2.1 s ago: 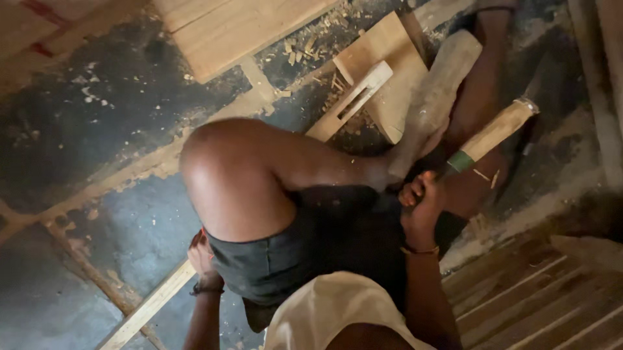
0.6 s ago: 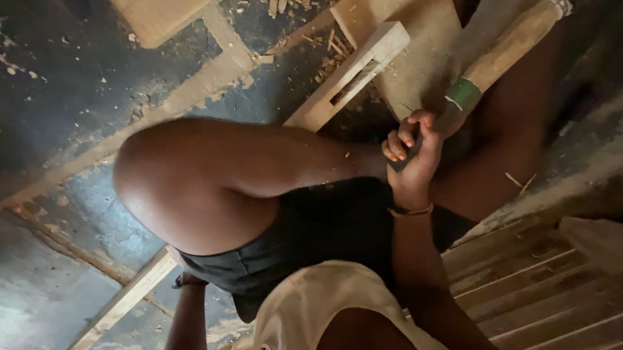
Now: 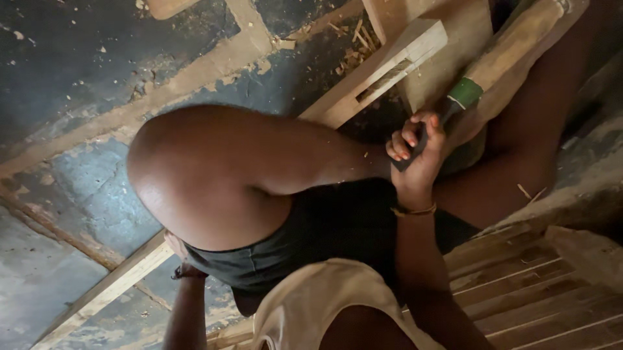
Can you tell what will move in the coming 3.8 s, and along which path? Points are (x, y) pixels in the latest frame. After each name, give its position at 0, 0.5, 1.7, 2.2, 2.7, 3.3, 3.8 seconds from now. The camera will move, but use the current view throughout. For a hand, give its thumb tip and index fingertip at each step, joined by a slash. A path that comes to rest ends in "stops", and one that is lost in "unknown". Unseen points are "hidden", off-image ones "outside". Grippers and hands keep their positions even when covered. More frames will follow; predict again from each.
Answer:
wood-handled chisel with green collar: (482, 75) (477, 77) (470, 63) (549, 102) (505, 142) (417, 104) (430, 116)
wooden club mallet: (492, 100) (492, 100) (492, 100) (492, 100) (492, 100) (492, 100) (516, 104)
long wooden beam with mortise slot: (148, 257) (146, 255) (161, 247) (177, 248) (166, 317) stops
left hand: (206, 226)/(186, 216) (202, 221)/(179, 213) (212, 214)/(201, 200) (187, 219)/(179, 213) (476, 269)/(511, 147) (486, 122)/(459, 72) (511, 137)/(466, 70)
right hand: (437, 120)/(417, 121) (430, 119)/(413, 121) (412, 106)/(410, 103) (482, 140)/(457, 130) (455, 172)/(486, 156) (493, 107)/(519, 88) (456, 101)/(484, 99)

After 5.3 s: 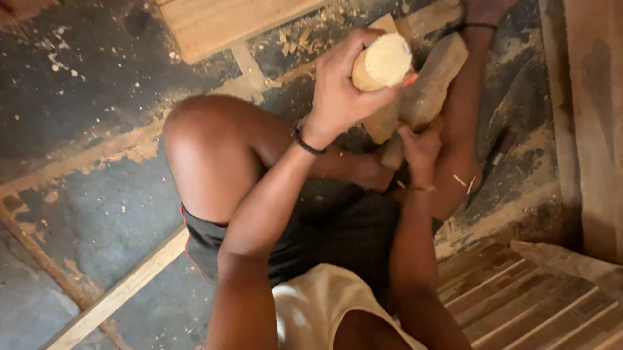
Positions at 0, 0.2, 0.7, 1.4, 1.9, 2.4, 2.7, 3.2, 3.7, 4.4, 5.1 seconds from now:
wood-handled chisel with green collar: (374, 71) (368, 69) (372, 69) (384, 84) (377, 85) (354, 67) (361, 70) (402, 135) (411, 134) (410, 131) (413, 126)
wooden club mallet: (425, 95) (425, 110) (409, 130) (395, 133) (397, 134) (396, 132) (395, 133) (409, 93) (408, 96) (406, 95) (407, 90)
left hand: (410, 79)/(385, 45) (405, 75)/(379, 42) (407, 75)/(384, 43) (415, 92)/(397, 61) (411, 100)/(398, 76) (391, 70)/(378, 66) (394, 72)/(379, 64) (432, 150)/(439, 128) (440, 155)/(457, 131) (439, 155)/(458, 127) (444, 147)/(460, 115)
right hand: (398, 122)/(428, 109) (417, 143)/(415, 131) (418, 162)/(385, 155) (402, 157)/(368, 150) (401, 159)/(368, 151) (400, 157)/(369, 151) (400, 157)/(368, 150) (399, 157)/(368, 161) (403, 157)/(371, 169) (403, 155)/(369, 166) (395, 156)/(368, 165)

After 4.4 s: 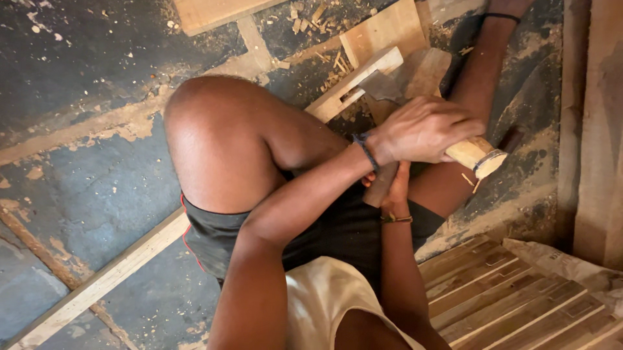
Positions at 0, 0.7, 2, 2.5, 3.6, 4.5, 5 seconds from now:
wood-handled chisel with green collar: (424, 126) (428, 121) (427, 117) (432, 111) (429, 88) (421, 85) (409, 81)
wooden club mallet: (419, 86) (419, 81) (514, 164) (504, 149) outside outside (490, 124)
left hand: (452, 153)/(477, 126) (458, 145)/(481, 113) (463, 144)/(482, 106) (457, 137)/(468, 108) (440, 114)/(457, 86) (439, 112)/(461, 77) (422, 108)/(437, 78)
right hand: (410, 150)/(374, 158) (402, 150)/(373, 157) (456, 208)/(536, 203) (470, 201)/(548, 187) (553, 192)/outside (590, 193)/outside (450, 182)/(508, 160)

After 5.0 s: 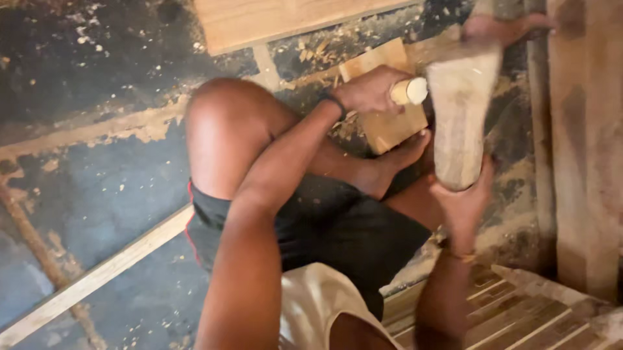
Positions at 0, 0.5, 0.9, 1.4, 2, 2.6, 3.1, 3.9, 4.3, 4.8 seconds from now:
wood-handled chisel with green collar: (391, 93) (401, 66) (398, 78) (400, 89) (398, 92) (396, 87) (406, 85) (392, 88) (409, 95) (395, 63)
wooden club mallet: (460, 126) (523, 171) (530, 172) (586, 230) (494, 118) (461, 102) (521, 127) (447, 94) (515, 119) (493, 145)
left hand: (403, 115)/(414, 91) (425, 85)/(427, 55) (415, 95)/(419, 69) (416, 110)/(428, 81) (409, 111)/(420, 86) (405, 109)/(418, 82) (420, 107)/(433, 82) (403, 113)/(418, 82) (420, 117)/(428, 96) (417, 85)/(416, 60)
right hand: (432, 180)/(479, 157) (453, 200)/(473, 194) (455, 203)/(490, 197) (568, 208)/(606, 214) (460, 176)/(513, 153) (452, 161)/(504, 132) (476, 160)/(549, 138) (448, 165)/(499, 133) (447, 165)/(473, 159) (430, 181)/(452, 170)

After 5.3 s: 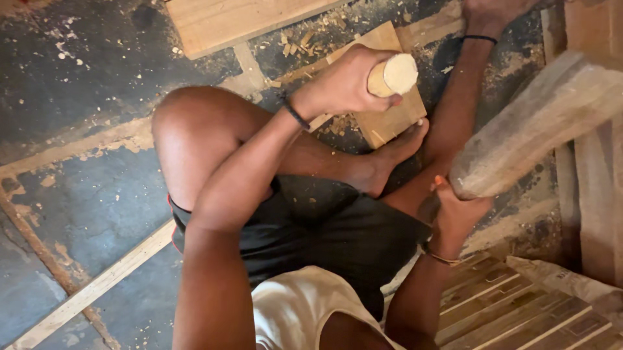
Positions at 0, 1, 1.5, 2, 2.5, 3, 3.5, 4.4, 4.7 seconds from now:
wood-handled chisel with green collar: (378, 81) (378, 89) (380, 101) (359, 46) (371, 81) (374, 96) (373, 89) (360, 97) (366, 37)
wooden club mallet: (526, 136) (513, 100) (447, 116) (496, 137) (528, 131) (587, 231) (565, 181) (418, 122) (500, 120)
left hand: (397, 107)/(405, 76) (391, 112)/(407, 81) (392, 120)/(402, 90) (390, 66)/(382, 47) (393, 102)/(397, 75) (391, 115)/(399, 90) (383, 108)/(396, 76) (371, 119)/(381, 92) (396, 65)/(388, 48)
right hand: (438, 176)/(470, 165) (446, 162)/(508, 138) (431, 178)/(480, 145) (444, 183)/(485, 171) (454, 182)/(508, 168) (537, 211)/(612, 224) (442, 179)/(505, 151) (428, 177)/(470, 142) (443, 183)/(487, 166)

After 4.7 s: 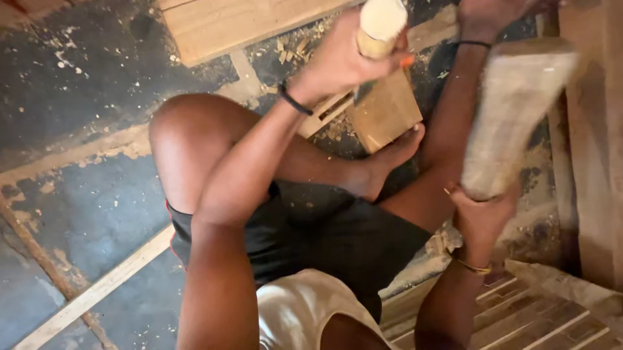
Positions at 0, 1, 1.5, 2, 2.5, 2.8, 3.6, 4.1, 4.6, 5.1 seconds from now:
wood-handled chisel with green collar: (375, 47) (383, 107) (383, 90) (383, 97) (377, 95) (381, 88) (369, 96) (366, 77) (377, 76) (378, 91)
wooden club mallet: (506, 126) (578, 213) (539, 119) (582, 226) (458, 103) (562, 154) (446, 132) (449, 157) (422, 154) (447, 155)
left hand: (404, 74)/(396, 57) (399, 124)/(408, 101) (399, 112)/(406, 84) (401, 118)/(417, 84) (390, 116)/(397, 85) (394, 110)/(407, 79) (379, 115)/(390, 88) (388, 98)/(386, 69) (401, 94)/(403, 65) (394, 109)/(399, 87)
right hand: (450, 189)/(494, 172) (537, 186)/(599, 205) (468, 184)/(534, 163) (565, 207)/outside (443, 178)/(508, 145) (476, 168)/(551, 159) (421, 190)/(472, 164) (406, 202)/(429, 185) (394, 200)/(401, 193) (405, 198)/(423, 185)

